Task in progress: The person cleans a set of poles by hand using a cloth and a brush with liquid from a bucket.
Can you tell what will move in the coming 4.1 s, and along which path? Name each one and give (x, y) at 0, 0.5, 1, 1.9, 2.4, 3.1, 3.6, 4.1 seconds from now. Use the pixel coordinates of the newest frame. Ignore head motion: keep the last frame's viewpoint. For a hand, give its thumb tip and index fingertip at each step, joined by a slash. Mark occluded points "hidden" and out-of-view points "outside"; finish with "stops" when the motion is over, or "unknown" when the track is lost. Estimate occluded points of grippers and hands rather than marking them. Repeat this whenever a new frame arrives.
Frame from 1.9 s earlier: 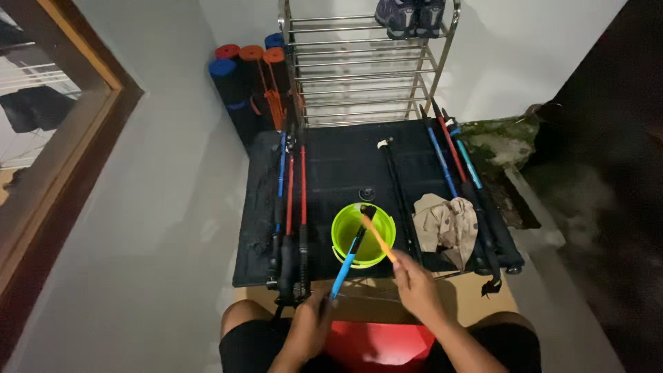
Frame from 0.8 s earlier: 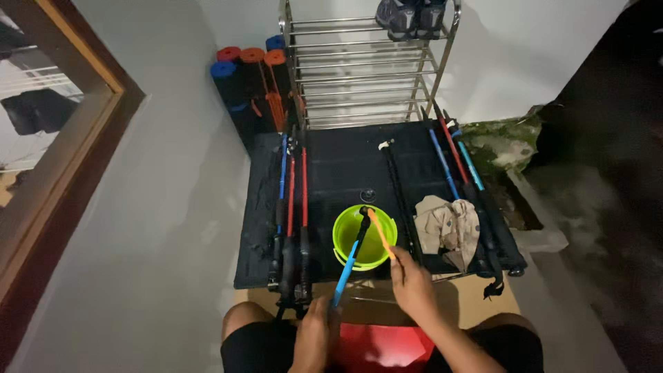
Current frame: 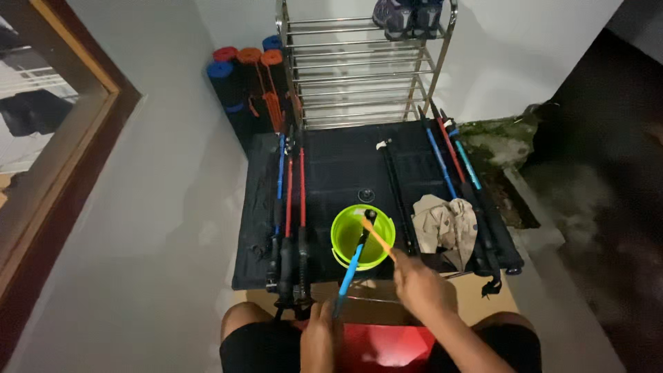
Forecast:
orange toothbrush: (381, 241) (373, 261) (382, 249) (374, 246) (369, 254) (416, 223) (399, 244) (399, 244)
beige spotted cloth: (445, 228) (445, 228) (445, 228) (445, 228) (445, 228) (445, 228) (445, 228) (483, 224)
left hand: (336, 317)/(336, 299) (339, 315)/(338, 297) (334, 312)/(338, 299) (333, 308)/(341, 303) (331, 307)/(337, 309) (329, 300)/(340, 307) (337, 306)/(339, 303) (346, 309)/(344, 305)
right hand: (400, 273)/(393, 252) (392, 294)/(385, 271) (392, 281)/(389, 264) (391, 274)/(382, 255) (387, 283)/(379, 262) (421, 249)/(422, 233) (432, 235)/(436, 221) (508, 215)/(512, 212)

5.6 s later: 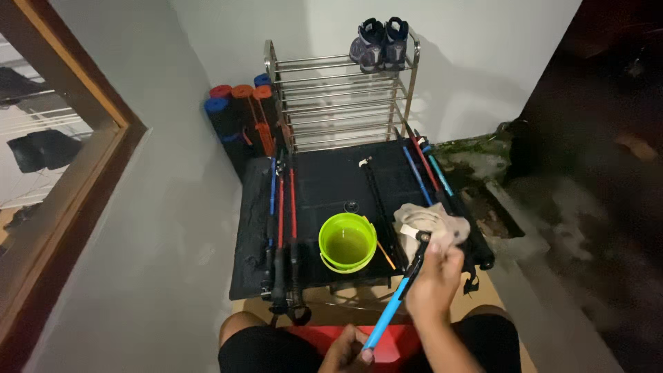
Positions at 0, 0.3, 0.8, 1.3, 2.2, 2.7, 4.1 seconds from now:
beige spotted cloth: (435, 225) (370, 278) (387, 260) (399, 263) (410, 257) (445, 240) (396, 275)
left hand: (371, 349)/(368, 349) (367, 345)/(364, 346) (369, 349)/(368, 350) (373, 345)/(369, 352) (375, 359)/(375, 356) (379, 357)/(376, 361) (374, 356)/(370, 353)
right hand: (437, 248)/(434, 251) (406, 277)/(410, 258) (410, 269)/(401, 270) (441, 239)/(423, 236) (445, 239)/(420, 232) (451, 249)/(454, 245) (427, 260)/(427, 263)

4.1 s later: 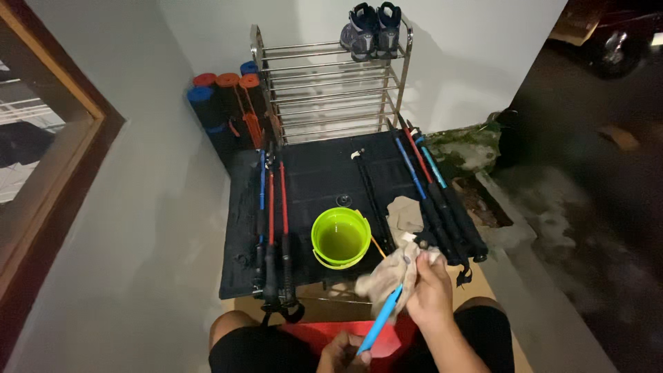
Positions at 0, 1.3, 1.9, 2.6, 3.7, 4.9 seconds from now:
light blue trekking pole with black grip: (378, 324) hidden (369, 327) (395, 316) (384, 238) (372, 215)
beige spotted cloth: (393, 273) (412, 260) (370, 297) (393, 285) (370, 277) (379, 296)
right hand: (422, 255)/(422, 258) (435, 233)/(434, 238) (403, 286)/(397, 271) (419, 253)/(414, 257) (377, 280)/(375, 279) (364, 323)/(365, 312)

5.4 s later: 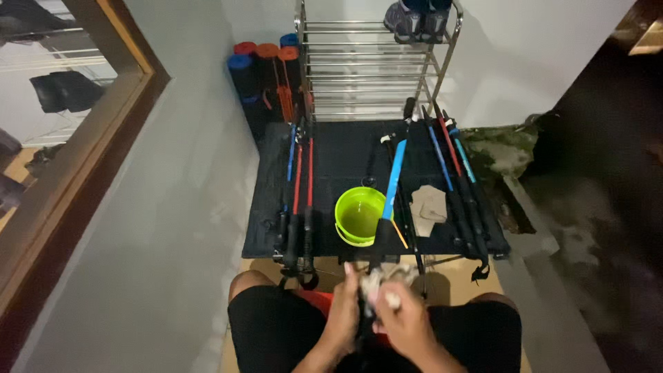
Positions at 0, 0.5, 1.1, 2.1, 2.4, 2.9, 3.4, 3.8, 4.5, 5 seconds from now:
light blue trekking pole with black grip: (391, 197) (410, 264) (382, 289) (378, 311) (369, 302) (317, 193) (320, 182) (328, 188) (331, 196) (331, 196)
beige spotted cloth: (387, 280) (395, 241) (381, 276) (420, 264) (419, 259) (439, 216) stops
black pole section with white tag: (407, 212) (407, 212) (407, 212) (407, 212) (407, 212) (407, 212) (407, 212) (415, 203) (381, 209) (375, 260)
left hand: (351, 265)/(382, 291) (372, 331)/(375, 349) (382, 288)/(380, 305) (378, 321)/(381, 326) (354, 337)/(354, 334) (326, 215)/(321, 207) (329, 206)/(319, 197) (328, 204)/(321, 189) (382, 233)/(384, 240) (350, 319)/(349, 317)
right hand: (378, 296)/(379, 295) (431, 226)/(434, 236) (397, 266)/(403, 270) (425, 246)/(421, 253) (435, 225)/(431, 223) (441, 212)/(459, 189) (415, 250)/(418, 249) (421, 257)/(411, 254) (372, 305)/(374, 300) (368, 249)/(371, 253)

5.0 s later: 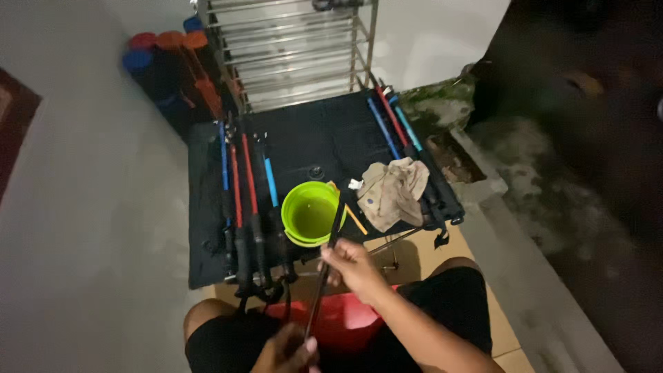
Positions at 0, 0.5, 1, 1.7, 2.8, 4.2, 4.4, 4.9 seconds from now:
orange toothbrush: (350, 212) (350, 212) (344, 203) (330, 213) (334, 219) (330, 227) (333, 219) (327, 230)
black pole section with white tag: (324, 275) (292, 244) (301, 221) (294, 254) (285, 268) (288, 282) stops
left hand: (316, 335)/(316, 332) (289, 277)/(295, 277) (299, 245)/(300, 250) (298, 251)/(299, 247) (304, 230)/(305, 217) (308, 240)/(302, 229) (310, 242)/(303, 233) (308, 240)/(303, 238)
right hand: (322, 253)/(326, 256) (371, 240)/(367, 235) (355, 213)/(352, 208) (336, 210)/(343, 212) (355, 235)/(337, 217) (352, 249)/(332, 225) (356, 247)/(334, 224) (352, 251)/(329, 228)

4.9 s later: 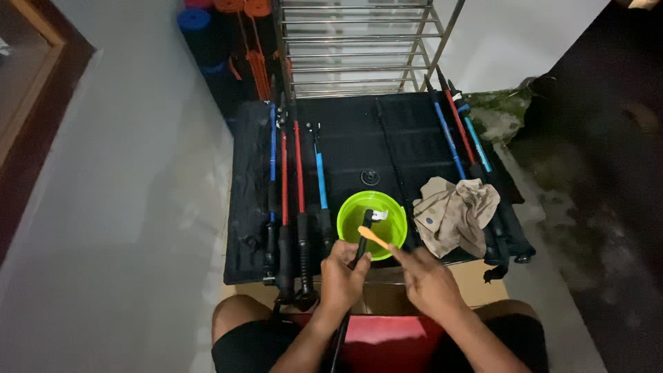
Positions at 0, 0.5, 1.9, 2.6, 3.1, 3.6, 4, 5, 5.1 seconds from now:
orange toothbrush: (379, 241) (384, 237) (383, 229) (377, 235) (381, 234) (384, 228) (387, 234) (384, 231) (380, 238)
black pole section with white tag: (348, 303) (351, 299) (349, 276) (348, 276) (346, 294) stops
left hand: (369, 255)/(362, 251) (368, 253)/(365, 248) (363, 251)/(357, 245) (356, 245)/(361, 251) (361, 246)/(366, 245) (364, 252)/(361, 249) (369, 250)/(363, 245) (377, 252)/(370, 249) (376, 253)/(369, 249)
right hand: (411, 273)/(392, 244) (413, 272)/(396, 244) (405, 263)/(391, 238) (403, 265)/(390, 240) (406, 259)/(392, 240) (407, 261)/(393, 240) (410, 269)/(397, 243) (406, 266)/(393, 245) (404, 271)/(390, 249)

